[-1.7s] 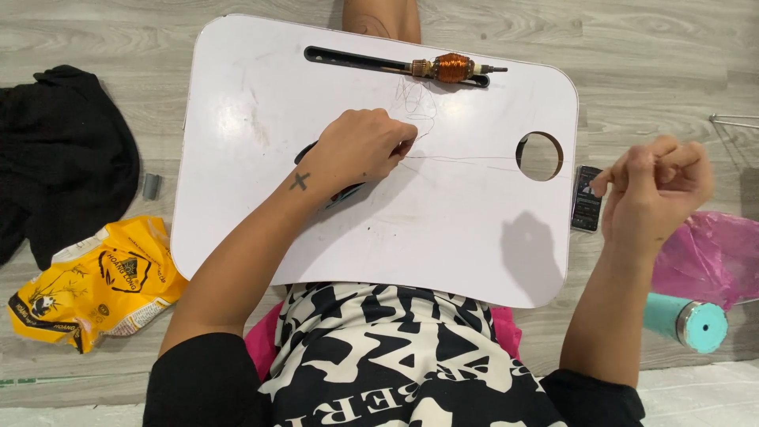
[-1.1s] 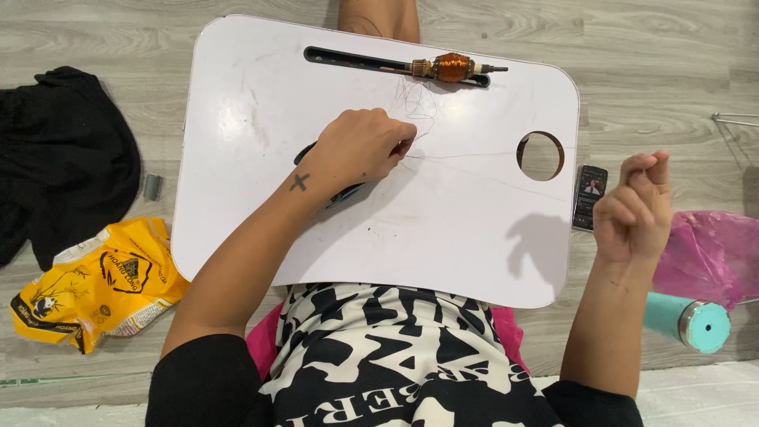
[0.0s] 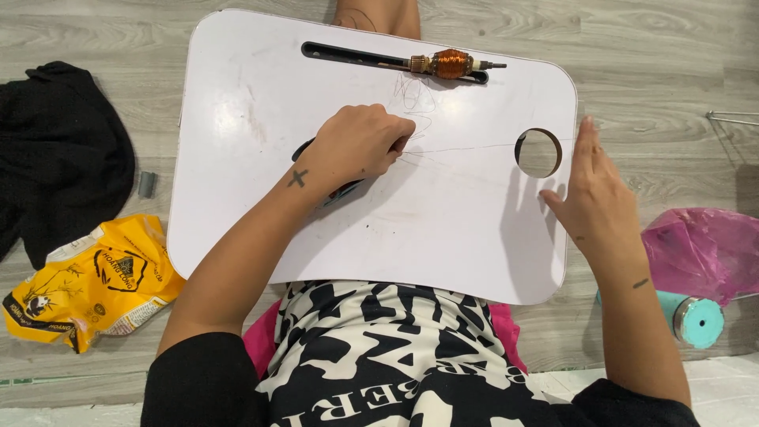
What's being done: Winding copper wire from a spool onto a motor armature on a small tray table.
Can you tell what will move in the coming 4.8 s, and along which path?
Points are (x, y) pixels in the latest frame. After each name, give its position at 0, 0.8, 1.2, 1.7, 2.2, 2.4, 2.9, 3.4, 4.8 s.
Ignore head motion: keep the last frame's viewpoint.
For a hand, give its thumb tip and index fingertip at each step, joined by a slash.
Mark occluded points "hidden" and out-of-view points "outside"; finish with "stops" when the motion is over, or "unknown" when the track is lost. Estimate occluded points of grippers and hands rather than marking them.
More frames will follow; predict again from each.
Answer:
teal spool of copper wire: (332, 176) (330, 174) (331, 174) (332, 174) (332, 174) (332, 175) (332, 182) (326, 175) (147, 125)
thin copper wire strand: (492, 146) (494, 171) (485, 197) (486, 168) (484, 174) (483, 158) (481, 173) (478, 175) (439, 164)
left hand: (388, 146)/(386, 152) (385, 145)/(386, 148) (392, 147)/(386, 142) (394, 146)/(386, 137) (394, 147)/(393, 130) (395, 145)/(394, 126) (396, 132)/(403, 117) (315, 184)/(350, 162) (150, 138)/(175, 96)
right hand: (547, 199)/(592, 118) (651, 204)/(661, 141) (545, 289)/(528, 252) (569, 190)/(577, 148) (541, 193)/(523, 166) (552, 186)/(516, 168) (545, 194)/(520, 166) (537, 186)/(524, 163) (560, 172)/(589, 204)

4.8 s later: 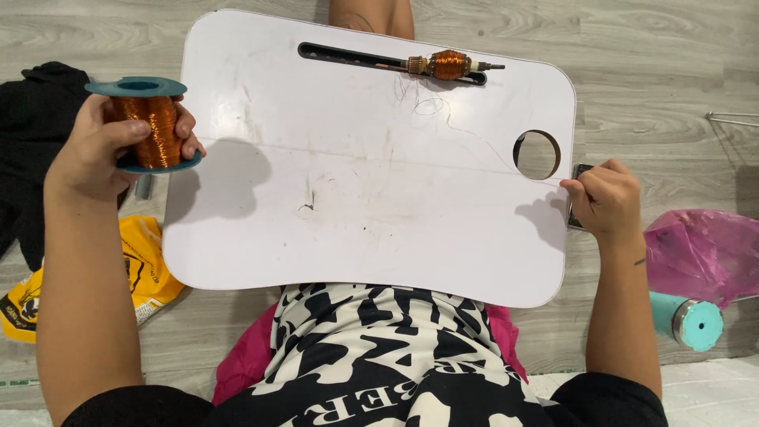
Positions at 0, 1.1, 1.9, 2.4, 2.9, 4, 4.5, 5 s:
teal spool of copper wire: (147, 126) (344, 135) (388, 164) (401, 212) (398, 146) (405, 203) (399, 150) (398, 137)
thin copper wire strand: (439, 165) (437, 155) (435, 161) (414, 160) (409, 172) (421, 161) (408, 173) (420, 167)
left hand: (150, 139)/(176, 97) (361, 170)/(370, 130) (376, 199)/(394, 143) (392, 241)/(391, 179) (404, 171)/(377, 124) (398, 225)/(400, 166) (401, 172)/(392, 116) (402, 160)/(412, 114)
right hand: (560, 173)/(589, 204) (458, 193)/(455, 158) (413, 167)/(414, 164) (424, 150)/(425, 152) (418, 169)/(421, 174) (430, 154)/(430, 154) (414, 174)/(412, 170) (420, 153)/(419, 150)

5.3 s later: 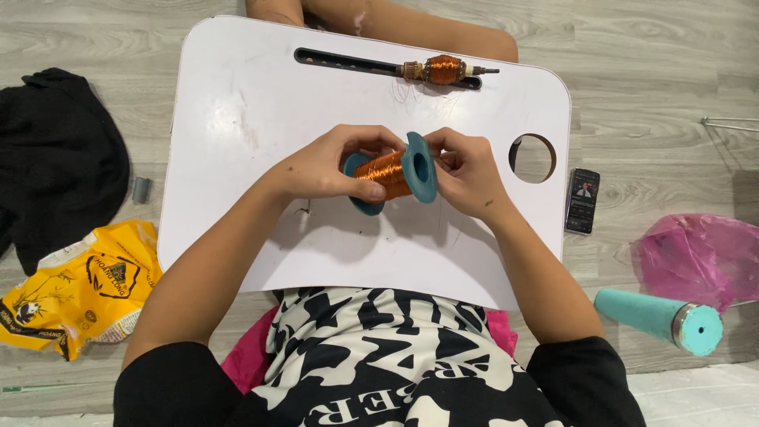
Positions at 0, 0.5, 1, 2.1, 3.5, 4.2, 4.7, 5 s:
teal spool of copper wire: (388, 174) (402, 193) (370, 129) (371, 148) (383, 191) (376, 157) (378, 205) (372, 179)
thin copper wire strand: (439, 211) (414, 164) (405, 178) (425, 132) (409, 157) (387, 185) (403, 177) (403, 165)
left hand: (385, 197)/(407, 157) (398, 210)/(394, 167) (369, 141)/(371, 102) (367, 160)/(393, 93) (388, 182)/(392, 161) (383, 150)/(377, 121) (379, 187)/(393, 174) (355, 143)/(381, 140)
right hand: (414, 151)/(416, 150) (424, 160)/(422, 158) (414, 176)/(410, 174) (435, 128)/(433, 130) (421, 160)/(412, 157) (403, 189)/(391, 187) (414, 169)/(399, 172) (420, 165)/(401, 171)

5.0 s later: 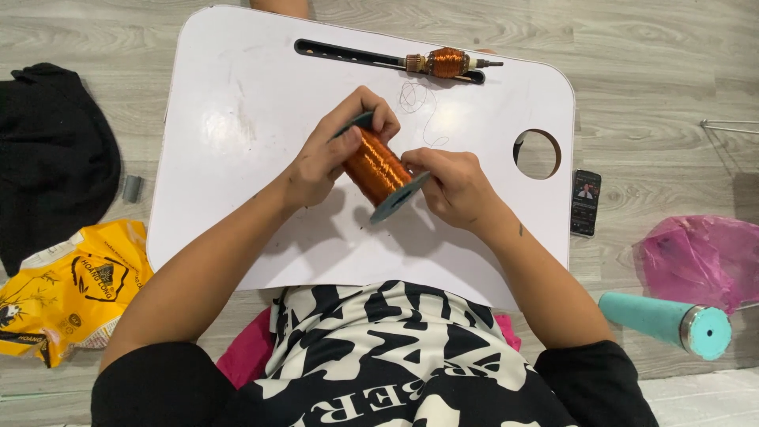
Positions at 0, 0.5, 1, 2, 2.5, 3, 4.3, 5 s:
teal spool of copper wire: (376, 168) (371, 107) (372, 107) (365, 134) (349, 125) (349, 125) (396, 168) (367, 121)
thin copper wire strand: (404, 159) (405, 149) (400, 153) (403, 156) (412, 139) (416, 136) (420, 137) (404, 152)
left hand: (360, 131)/(385, 131) (356, 110)/(356, 95) (387, 124)/(353, 99) (400, 140)/(388, 96) (377, 134)/(369, 84) (378, 138)/(355, 78) (405, 177)/(399, 135) (385, 137)/(358, 86)
right hand: (421, 159)/(402, 165) (421, 157)/(409, 154) (415, 156)/(405, 160) (419, 150)/(405, 161) (434, 151)/(420, 124) (433, 141)/(430, 125) (420, 145)/(436, 167) (413, 161)/(438, 168)

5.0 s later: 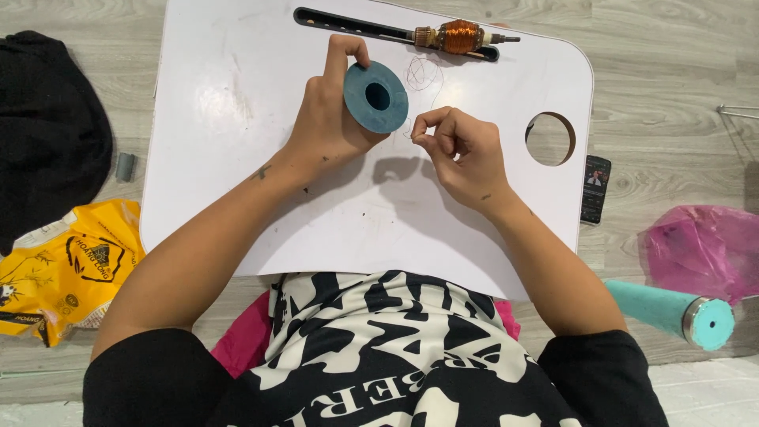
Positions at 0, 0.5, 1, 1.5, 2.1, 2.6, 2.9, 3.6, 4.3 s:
teal spool of copper wire: (374, 101) (351, 83) (349, 102) (341, 88) (366, 111) (363, 111) (349, 99) (336, 88) (348, 102)
thin copper wire strand: (412, 135) (416, 129) (396, 136) (411, 126) (403, 138) (403, 149) (400, 149) (398, 142) (400, 151)
left hand: (392, 119)/(366, 61) (374, 104)/(343, 31) (370, 135)/(355, 53) (369, 113)/(341, 39) (390, 140)/(366, 70) (384, 141)/(366, 72) (370, 126)/(351, 54) (364, 115)/(336, 41) (368, 128)/(351, 56)
right hand: (420, 145)/(448, 153) (424, 134)/(427, 131) (409, 145)/(402, 138) (425, 135)/(420, 132) (402, 146)/(417, 125) (409, 153)/(428, 130) (408, 159)/(427, 140) (409, 156)/(425, 133) (407, 159)/(408, 138)

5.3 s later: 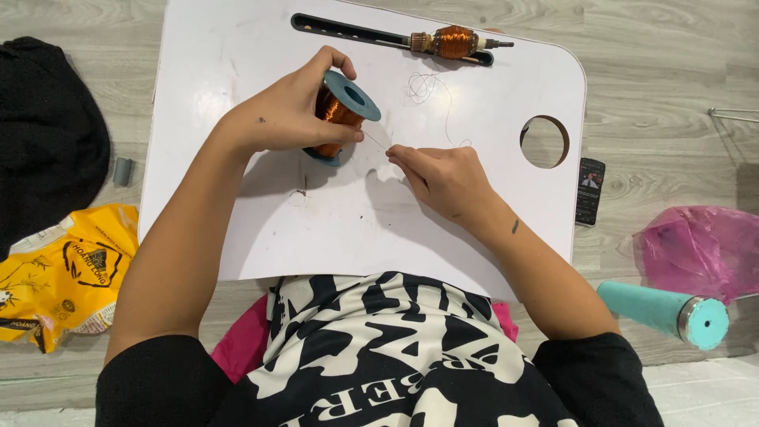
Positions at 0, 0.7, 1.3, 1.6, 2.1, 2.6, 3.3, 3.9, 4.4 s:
teal spool of copper wire: (338, 117) (374, 140) (389, 165) (396, 173) (400, 171) (361, 95) (360, 96) (355, 87) (366, 102)
thin copper wire strand: (385, 151) (391, 158) (406, 145) (418, 143) (426, 136) (424, 116) (403, 126) (417, 109) (414, 125)
left hand: (357, 144)/(352, 76) (371, 165)/(373, 118) (374, 181)/(393, 141) (374, 178)/(387, 150) (408, 187)/(423, 145) (381, 125)/(373, 84) (386, 118)/(376, 86) (385, 111)/(370, 75) (394, 129)/(381, 95)
right hand: (399, 159)/(392, 153) (402, 157)/(386, 151) (414, 142)/(405, 141) (426, 130)/(420, 132) (432, 132)/(422, 133) (435, 126)/(428, 103) (418, 137)/(409, 127) (434, 122)/(423, 115) (422, 132)/(414, 108)

